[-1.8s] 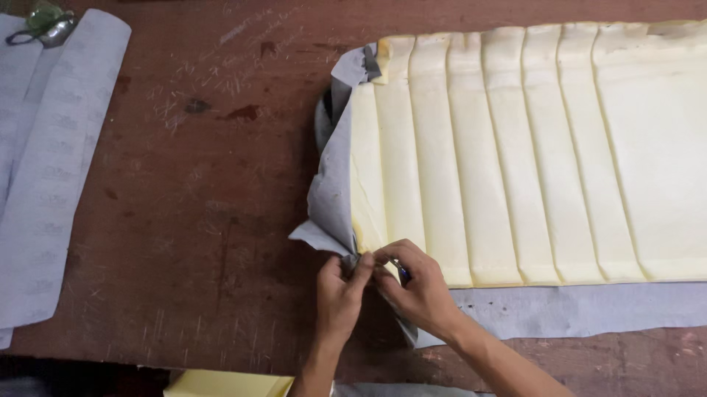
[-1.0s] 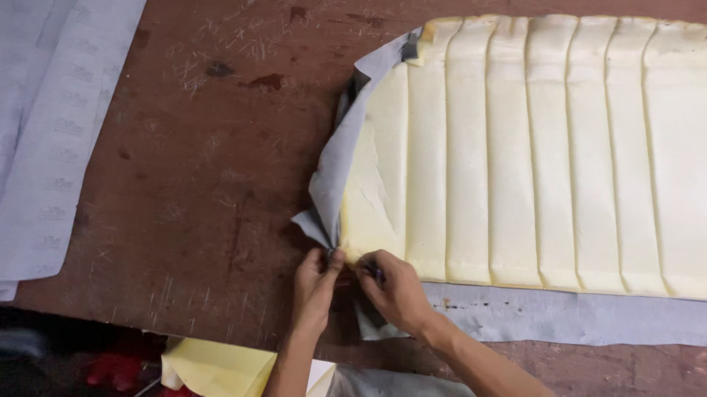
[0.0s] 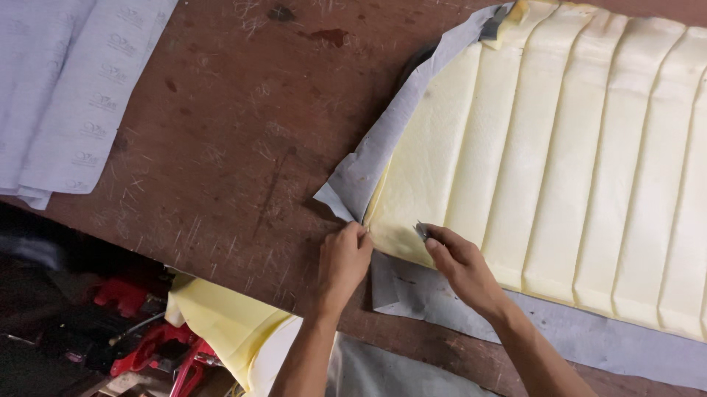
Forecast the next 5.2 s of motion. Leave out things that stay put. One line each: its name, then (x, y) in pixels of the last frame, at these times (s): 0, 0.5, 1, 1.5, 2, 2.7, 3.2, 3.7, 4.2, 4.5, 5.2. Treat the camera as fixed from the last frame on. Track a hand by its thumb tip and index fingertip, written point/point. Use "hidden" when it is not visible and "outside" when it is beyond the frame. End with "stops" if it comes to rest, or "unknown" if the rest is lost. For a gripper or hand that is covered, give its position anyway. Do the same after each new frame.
gray seat cover with yellow foam backing: (552, 187) (561, 182) (579, 188) (585, 187) (586, 191) (601, 182) (596, 180) (595, 182) (594, 184) stops
small dark thread snips: (425, 234) (445, 245) (435, 212) (430, 210) (434, 221) (432, 242) (423, 236) (440, 233) (436, 235) (434, 236) (423, 220)
left hand: (368, 234)/(363, 236) (393, 250)/(386, 247) (413, 249)/(407, 243) (411, 248)/(402, 240) (409, 239)/(405, 234) (408, 245)/(403, 236) (411, 247)/(405, 239) (411, 248)/(404, 235) (403, 246)/(399, 238) (408, 248)/(405, 239) (395, 251)/(399, 245)
right hand: (430, 242)/(422, 232) (425, 237)/(419, 211) (424, 216)/(421, 203) (418, 216)/(421, 205) (415, 217)/(412, 215) (435, 257)/(436, 230) (468, 227)/(434, 224) (447, 241)/(430, 234) (450, 223)/(443, 229) (433, 256)/(423, 222) (412, 234)/(415, 216)

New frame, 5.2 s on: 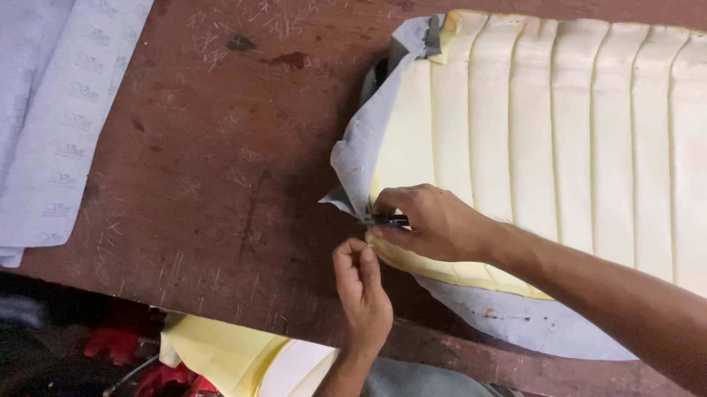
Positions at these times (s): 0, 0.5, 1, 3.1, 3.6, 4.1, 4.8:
gray seat cover with yellow foam backing: (541, 171) (544, 172) (546, 174) outside outside outside outside
small dark thread snips: (388, 221) (394, 218) (388, 205) (492, 195) (547, 227) (607, 262) (701, 362)
left hand: (367, 254)/(371, 248) (376, 240)/(375, 243) (370, 251)/(371, 249) unknown
right hand: (378, 235)/(381, 218) (379, 232)/(384, 209) (376, 220)/(387, 237) (482, 204)/(471, 204) (501, 216)/(494, 203) (611, 261)/(596, 251) (682, 342)/(667, 338)

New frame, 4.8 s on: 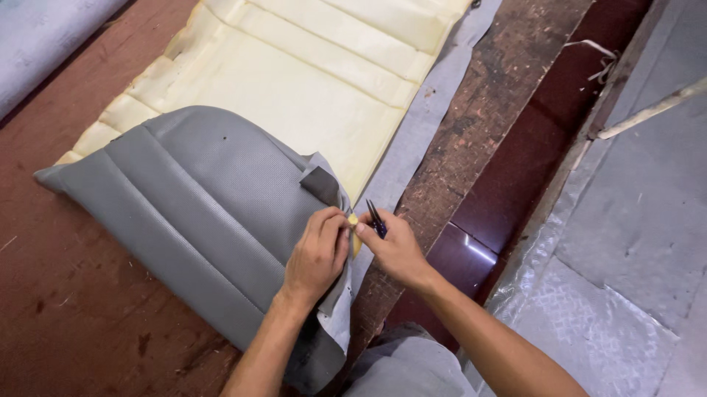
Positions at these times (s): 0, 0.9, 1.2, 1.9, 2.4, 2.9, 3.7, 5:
gray seat cover with yellow foam backing: (282, 138) (275, 142) (278, 138) (289, 142) (297, 150) (295, 150) (292, 153) (289, 153)
small dark thread snips: (377, 219) (377, 227) (389, 217) (390, 230) (384, 237) (384, 236) (385, 238) (384, 244)
left hand: (347, 230)/(342, 219) (347, 230)/(343, 225) (358, 233)/(350, 225) (367, 235)/(357, 236) (364, 248)/(356, 248) (363, 248)/(359, 245) (364, 256)/(357, 245) (355, 250)/(352, 243)
right hand: (358, 225)/(358, 226) (357, 228)/(361, 232) (370, 225)/(368, 227) (370, 235)/(370, 237) (370, 243)/(373, 246) (386, 244)/(381, 228) (376, 248)/(381, 257) (367, 254)/(367, 251)

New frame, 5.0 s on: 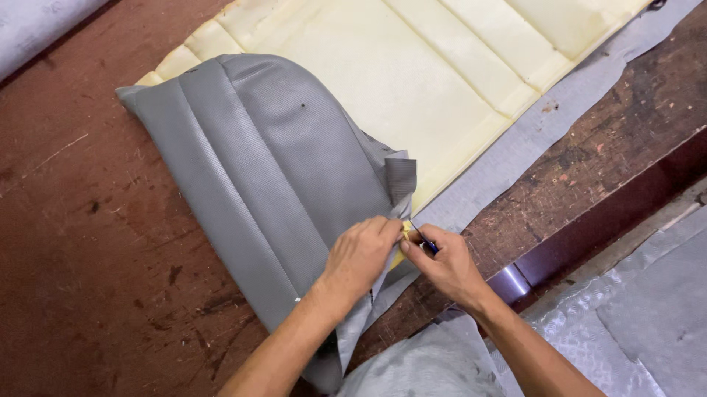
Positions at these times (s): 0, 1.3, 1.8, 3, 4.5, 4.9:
gray seat cover with yellow foam backing: (359, 116) (359, 111) (355, 110) (358, 108) (376, 93) (380, 91)
small dark thread snips: (426, 241) (419, 222) (430, 218) hidden (439, 219) (408, 249)
left hand: (396, 241)/(395, 233) (398, 223)/(392, 219) (394, 221)/(394, 217) (400, 222)/(397, 220) (375, 241)/(374, 228) (381, 254)/(353, 258)
right hand: (406, 246)/(405, 242) (408, 223)/(400, 233) (416, 221)/(425, 209) (414, 226)/(412, 217) (409, 223)/(408, 208) (380, 244)/(383, 232)

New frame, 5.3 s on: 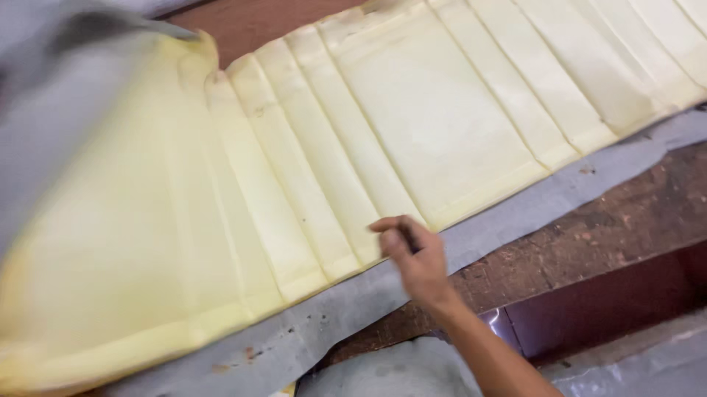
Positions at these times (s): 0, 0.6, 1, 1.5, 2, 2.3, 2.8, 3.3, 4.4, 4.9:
gray seat cover with yellow foam backing: (353, 154) (357, 156) (369, 151) (369, 144) (362, 148) (346, 151) (299, 177) (274, 189) (273, 204) (273, 202)
small dark thread snips: (407, 235) (433, 231) (470, 204) (396, 285) (326, 293) (329, 305) (277, 316) (272, 324) (208, 331) (211, 334)
left hand: (150, 311)/(131, 313) (215, 353)/(184, 322) (275, 303)/(261, 268) (253, 281)/(251, 254) (289, 266)/(281, 261) (287, 269)/(282, 265) (207, 318)/(208, 295) (209, 309)/(209, 304) (196, 312)/(205, 306) (198, 309)/(207, 307)
right hand: (381, 239)/(373, 231) (418, 234)/(431, 212) (443, 205)/(455, 194) (388, 286)/(380, 264) (332, 303)/(320, 281) (328, 313)/(316, 292) (276, 323)/(273, 299) (262, 330)/(272, 301) (199, 330)/(214, 326) (199, 337)/(217, 327)

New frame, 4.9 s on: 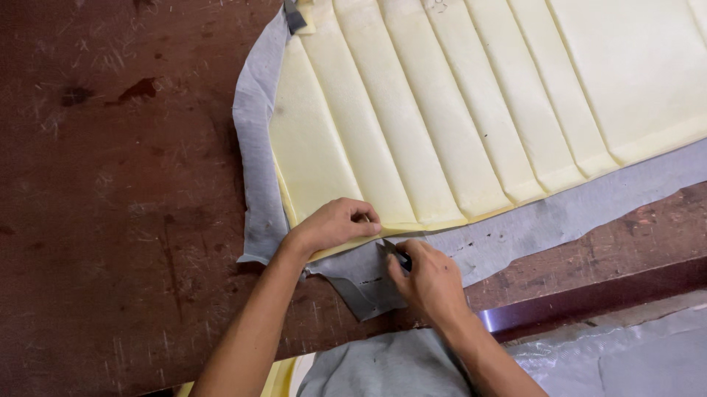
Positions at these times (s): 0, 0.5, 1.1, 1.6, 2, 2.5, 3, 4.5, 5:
gray seat cover with yellow foam backing: (470, 121) (471, 117) (480, 115) (479, 116) (485, 119) (489, 124) (481, 119) (457, 99) (506, 82)
small dark thread snips: (399, 255) (402, 254) (442, 246) (439, 245) (442, 245) (457, 263) (494, 245) (586, 248) (605, 245)
left hand: (379, 230)/(375, 230) (380, 222)/(379, 226) (380, 225)/(378, 226) (379, 228)/(378, 227) (380, 225)/(380, 225) (388, 251)/(381, 236) (458, 211)/(448, 211) (394, 211)/(387, 208) (484, 230)/(480, 210)
right hand: (390, 257)/(400, 249) (394, 255)/(400, 250) (435, 249)/(446, 237) (432, 247)/(442, 237) (434, 244)/(441, 236) (447, 263)/(454, 250) (487, 247)/(502, 234) (583, 250)/(579, 232) (598, 238)/(582, 236)

